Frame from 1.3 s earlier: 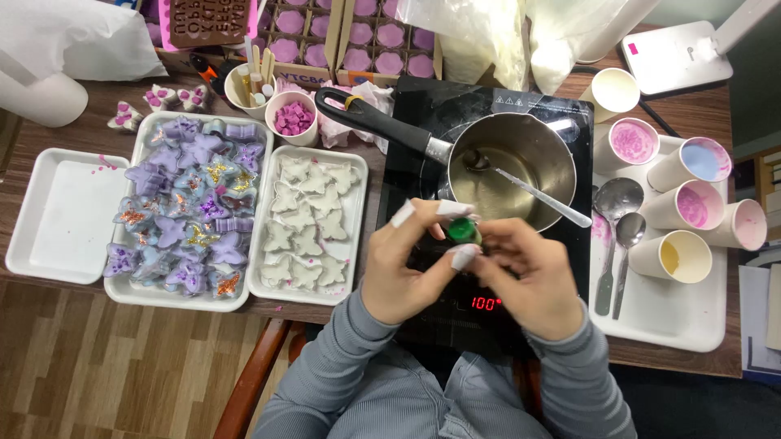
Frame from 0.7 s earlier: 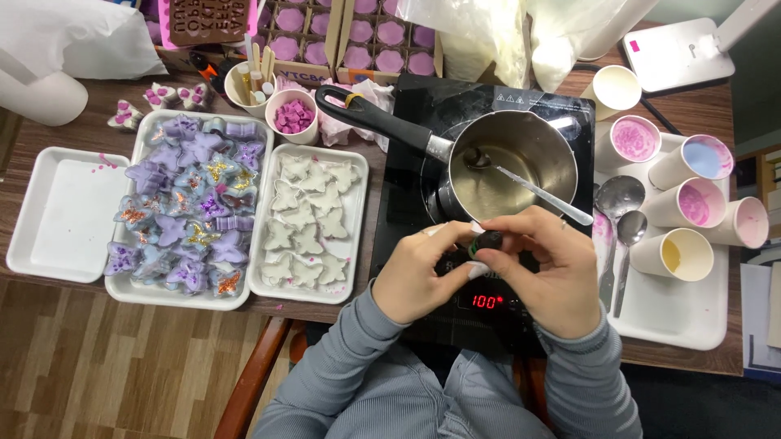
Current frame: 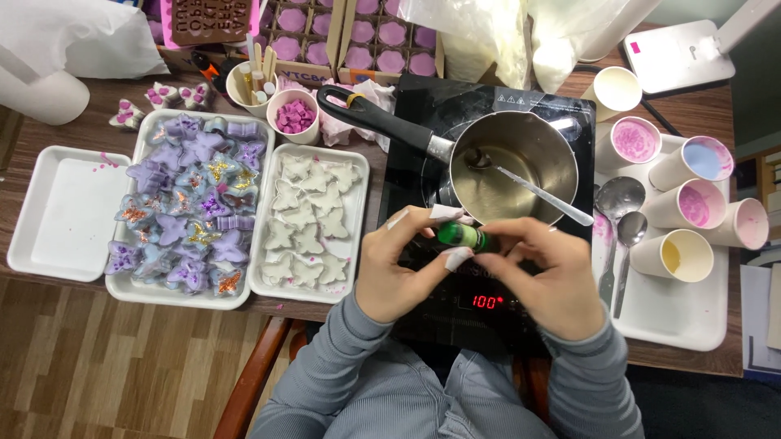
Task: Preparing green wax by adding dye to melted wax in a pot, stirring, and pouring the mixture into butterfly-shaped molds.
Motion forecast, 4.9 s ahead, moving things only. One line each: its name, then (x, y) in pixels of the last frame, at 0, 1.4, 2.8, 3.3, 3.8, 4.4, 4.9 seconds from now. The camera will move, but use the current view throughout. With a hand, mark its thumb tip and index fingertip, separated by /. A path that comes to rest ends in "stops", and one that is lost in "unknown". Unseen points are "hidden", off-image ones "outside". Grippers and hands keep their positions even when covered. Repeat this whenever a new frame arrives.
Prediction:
small green dye bottle: (459, 235) (463, 233) (458, 230) (472, 230) (474, 229) (491, 228) (468, 230)
black bottle cap: (489, 243) (495, 234) (484, 242) (511, 227) (512, 227) (474, 234) (508, 233)
left hand: (464, 251)/(453, 211) (463, 248)/(459, 206) (467, 247)/(457, 206) (474, 248)/(467, 209) (472, 246)/(467, 208) (487, 247)/(476, 197) (471, 242)/(465, 199)
right hand: (482, 262)/(484, 230) (492, 248)/(497, 220) (479, 260)/(481, 229) (508, 241)/(514, 212) (504, 246)/(509, 212) (471, 260)/(473, 222) (502, 250)/(506, 220)

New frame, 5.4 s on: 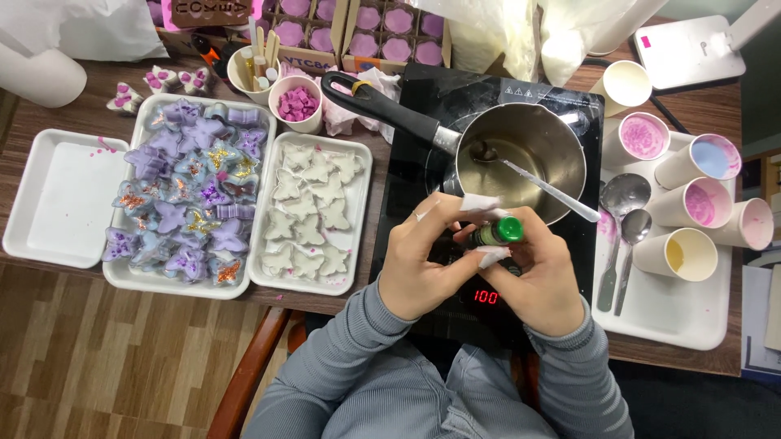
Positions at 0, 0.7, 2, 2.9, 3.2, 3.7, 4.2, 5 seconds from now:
small green dye bottle: (503, 232) (486, 226) (518, 216) (672, 178) (540, 209) (669, 182) (463, 247) (471, 248)
black bottle cap: (475, 238) (522, 229) (484, 229) (677, 200) (507, 239) (644, 205) (454, 268) (461, 272)
left hand: (492, 252)/(481, 197) (486, 243)/(475, 198) (497, 243)/(484, 186) (469, 221)/(444, 176) (442, 212)/(421, 170) (428, 208)/(410, 174) (412, 206)/(401, 173) (415, 204)/(404, 172)
right hand: (476, 260)/(483, 223) (517, 244)/(528, 212) (490, 249)/(529, 201) (687, 204)/(668, 167) (490, 251)/(561, 182) (619, 218)/(684, 169) (455, 273)/(470, 222) (460, 278)/(496, 208)

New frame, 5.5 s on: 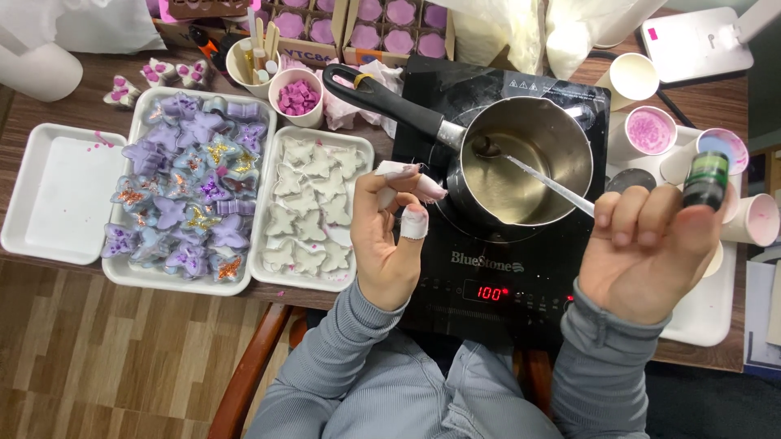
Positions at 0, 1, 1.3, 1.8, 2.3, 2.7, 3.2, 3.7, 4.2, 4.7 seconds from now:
small green dye bottle: (708, 174) (527, 206) (536, 216) (544, 209) (559, 203) (553, 204) (551, 214) (576, 193) (563, 173) (544, 169)
black bottle cap: (700, 201) (480, 205) (500, 195) (506, 189) (512, 184) (507, 180) (554, 173) (517, 155) (452, 194) (443, 200)
left hand: (421, 202)/(411, 170) (480, 220)/(479, 187) (511, 207)/(502, 182) (532, 192)/(504, 183) (539, 196)/(514, 176) (546, 177)/(505, 191) (557, 193)/(569, 154) (527, 171)/(514, 141) (467, 207)/(453, 182) (455, 212)/(443, 190)
right hand: (684, 231)/(719, 168) (508, 237)/(567, 191) (547, 222)/(536, 197) (554, 214)/(543, 194) (566, 209)/(555, 182) (541, 216)/(554, 184) (560, 223)/(567, 194) (580, 211)/(590, 184) (558, 187)/(571, 154) (530, 174)/(550, 165)

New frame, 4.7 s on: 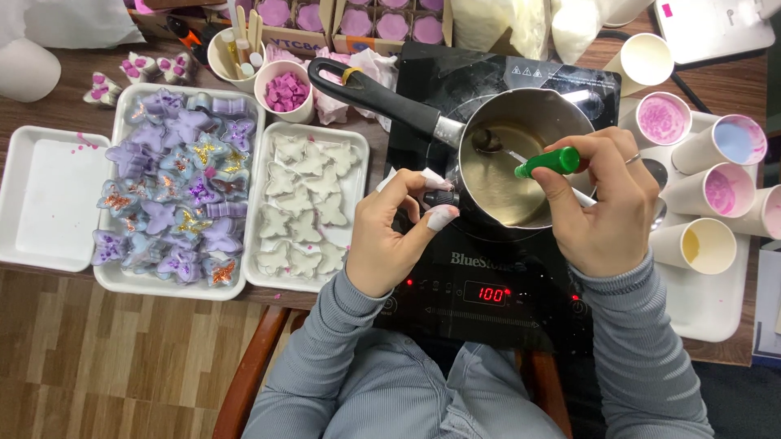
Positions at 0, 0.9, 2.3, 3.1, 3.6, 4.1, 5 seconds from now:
small green dye bottle: (550, 162) (555, 165) (557, 178) (552, 184) (550, 182) (546, 186) (559, 180)
right hand: (535, 168)/(557, 158) (538, 169)/(562, 162) (538, 192)/(554, 168) (532, 193)/(551, 175) (532, 198)/(549, 168) (526, 198)/(544, 178) (537, 198)/(553, 176)

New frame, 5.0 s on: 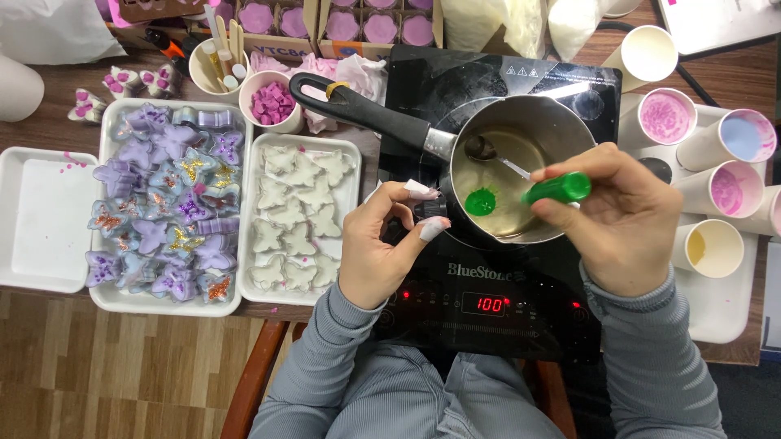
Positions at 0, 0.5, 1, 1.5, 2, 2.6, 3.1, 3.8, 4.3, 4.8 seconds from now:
small green dye bottle: (559, 189) (602, 179) (596, 178) (572, 187) (556, 188) (560, 185) (564, 181) (554, 181) (555, 188) (550, 183)
black bottle cap: (430, 209) (466, 188) (553, 137) (587, 155) (551, 157) (548, 150) (525, 126) (459, 168) (447, 167) (444, 168)
left hand: (444, 223)/(426, 197) (472, 207)/(461, 170) (549, 155)/(565, 116) (572, 161)/(609, 124) (542, 172)/(560, 125) (549, 164)/(549, 121) (528, 129)/(534, 94) (458, 171)/(465, 142) (448, 171)/(452, 141) (445, 171)/(448, 141)
right hand: (536, 207)/(553, 184) (594, 198)/(623, 183) (614, 198)/(615, 177) (573, 206)/(597, 178) (542, 205)/(579, 184) (553, 202)/(581, 179) (552, 204)/(585, 183) (538, 183)/(565, 166) (534, 185)/(565, 178) (524, 187)/(562, 179)

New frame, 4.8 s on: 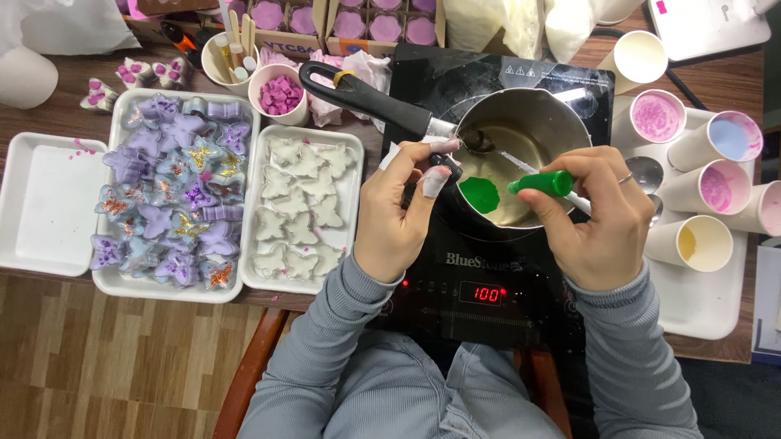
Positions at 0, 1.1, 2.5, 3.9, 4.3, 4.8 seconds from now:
black bottle cap: (445, 167) (453, 166) (533, 154) stops
left hand: (446, 169)/(449, 143) (451, 169)/(458, 148) (524, 157)/(530, 113) (511, 161)/(523, 112) (510, 162)/(526, 101) (512, 163)/(519, 111)
right hand: (520, 188)/(555, 180) (535, 185)/(563, 178) (542, 197)/(563, 173) (593, 185)/(543, 171) (591, 188)/(546, 162) (566, 199)/(556, 157)

